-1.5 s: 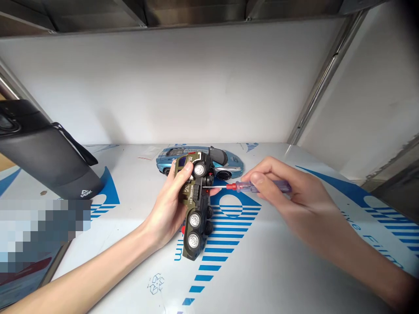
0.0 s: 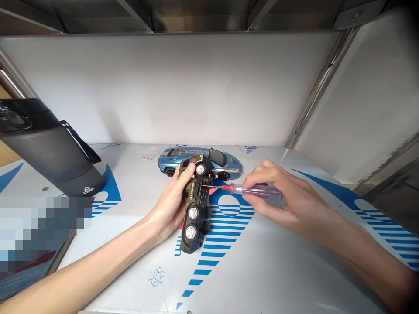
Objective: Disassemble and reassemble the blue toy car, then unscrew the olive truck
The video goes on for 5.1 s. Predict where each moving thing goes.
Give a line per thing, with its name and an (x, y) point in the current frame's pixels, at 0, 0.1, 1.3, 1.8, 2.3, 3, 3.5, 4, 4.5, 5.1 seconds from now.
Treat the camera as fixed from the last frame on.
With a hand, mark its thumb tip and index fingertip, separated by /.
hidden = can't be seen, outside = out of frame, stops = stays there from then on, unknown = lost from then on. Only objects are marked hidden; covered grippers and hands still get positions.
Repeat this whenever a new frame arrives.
purple-handled screwdriver: (244, 190) (241, 182) (239, 182) (239, 183) (237, 180) (239, 181) (237, 183) (235, 178) (240, 180) (240, 185)
left hand: (196, 165)/(198, 164) (197, 165)/(198, 163) (195, 165)/(199, 166) (193, 164)/(196, 163) (195, 164)/(196, 162) (195, 167)/(200, 168) (192, 166)/(202, 172) (191, 165)/(198, 166) (195, 166)/(203, 168) (193, 164)/(203, 171)
right hand: (243, 195)/(242, 188) (246, 179)/(243, 175) (246, 180)/(239, 180) (244, 185)/(240, 181) (246, 165)/(242, 178) (250, 167)/(244, 174) (246, 189)/(241, 188) (244, 172)/(241, 177) (248, 172)/(248, 177) (245, 182)/(246, 183)

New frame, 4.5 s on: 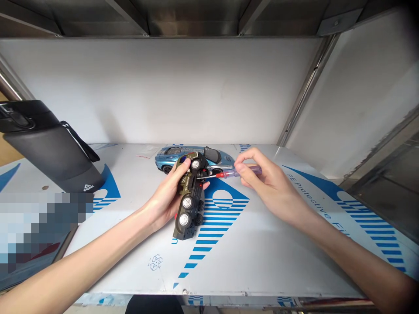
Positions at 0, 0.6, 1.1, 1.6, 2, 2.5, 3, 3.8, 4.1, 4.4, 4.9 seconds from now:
right hand: (236, 166)/(237, 171) (234, 175)/(235, 176) (234, 173)/(232, 174) (233, 171)/(232, 173) (233, 171)/(230, 171) (231, 174)/(230, 167) (234, 171)/(233, 169) (245, 160)/(235, 172) (242, 164)/(233, 169) stops

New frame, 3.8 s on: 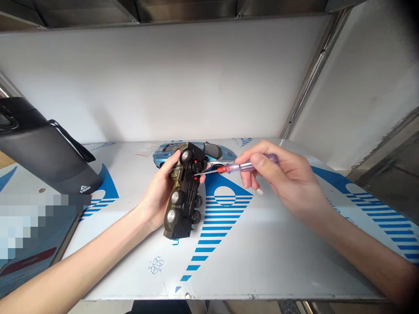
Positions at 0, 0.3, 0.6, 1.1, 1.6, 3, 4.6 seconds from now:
olive toy truck: (183, 191) (185, 192) (185, 192) (186, 193) (188, 192) (183, 187) (175, 179)
left hand: (182, 154)/(203, 164) (184, 155)/(204, 166) (184, 155)/(204, 166) (186, 156)/(204, 167) (186, 157)/(202, 169) (181, 154)/(198, 166) (176, 149)/(187, 155)
right hand: (248, 154)/(237, 168) (245, 158)/(235, 164) (242, 159)/(234, 165) (242, 159)/(236, 161) (236, 159)/(232, 164) (237, 163)/(235, 164) (234, 214)/(204, 214)

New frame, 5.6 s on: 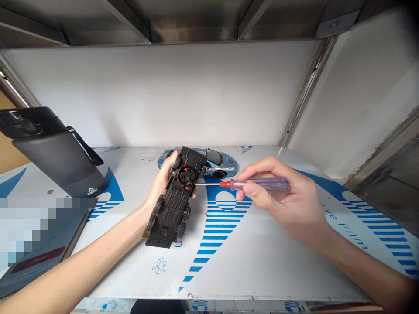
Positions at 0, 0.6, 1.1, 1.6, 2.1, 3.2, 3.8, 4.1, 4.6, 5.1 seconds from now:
olive toy truck: (174, 198) (182, 197) (185, 195) (186, 196) (183, 195) stops
purple-handled screwdriver: (244, 185) (239, 192) (235, 182) (237, 181) (231, 183) (245, 184) (239, 191) (238, 187) (235, 185) (231, 183)
left hand: (178, 154)/(200, 169) (181, 153)/(198, 172) (179, 151)/(199, 180) (179, 152)/(199, 180) (179, 155)/(196, 178) (183, 152)/(203, 167) (185, 156)/(200, 177) (184, 156)/(200, 175) stops
right hand: (240, 186)/(240, 184) (232, 195)/(233, 193) (234, 179)/(233, 183) (236, 175)/(234, 182) (230, 186)/(232, 183) (240, 186)/(248, 186) (237, 192)/(239, 196) (234, 189)/(237, 191) (233, 182)/(230, 189) (230, 178)/(223, 183)

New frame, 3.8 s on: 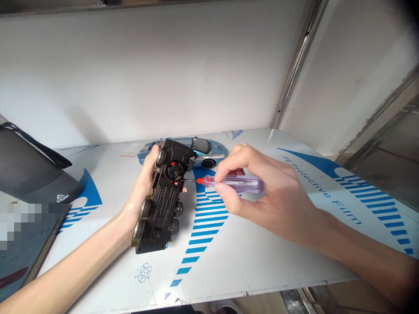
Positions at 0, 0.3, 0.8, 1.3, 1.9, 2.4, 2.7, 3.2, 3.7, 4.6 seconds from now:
purple-handled screwdriver: (223, 182) (222, 177) (218, 175) (215, 173) (212, 173) (216, 177) (213, 178) (211, 180) (213, 182) (212, 176)
left hand: (162, 147)/(184, 169) (160, 147)/(184, 167) (157, 146)/(181, 170) (154, 146)/(180, 168) (153, 146)/(173, 164) (159, 147)/(179, 168) (159, 145)/(177, 167) (159, 147)/(176, 165) (164, 148)/(179, 169) (164, 149)/(180, 169)
right hand: (220, 184)/(223, 188) (218, 179)/(221, 182) (217, 172)/(213, 180) (213, 168)/(206, 173) (211, 178)/(210, 174) (215, 168)/(221, 180) (215, 183)/(217, 176) (212, 175)/(214, 179) (216, 189)/(212, 186) (220, 184)/(216, 181)

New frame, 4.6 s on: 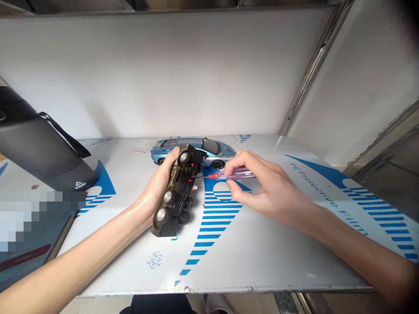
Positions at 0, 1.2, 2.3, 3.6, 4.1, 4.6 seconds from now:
right hand: (232, 183)/(229, 179) (231, 164)/(225, 162) (233, 181)/(228, 179) (233, 178)/(226, 177) (229, 177)/(226, 172) (230, 179)/(226, 177)

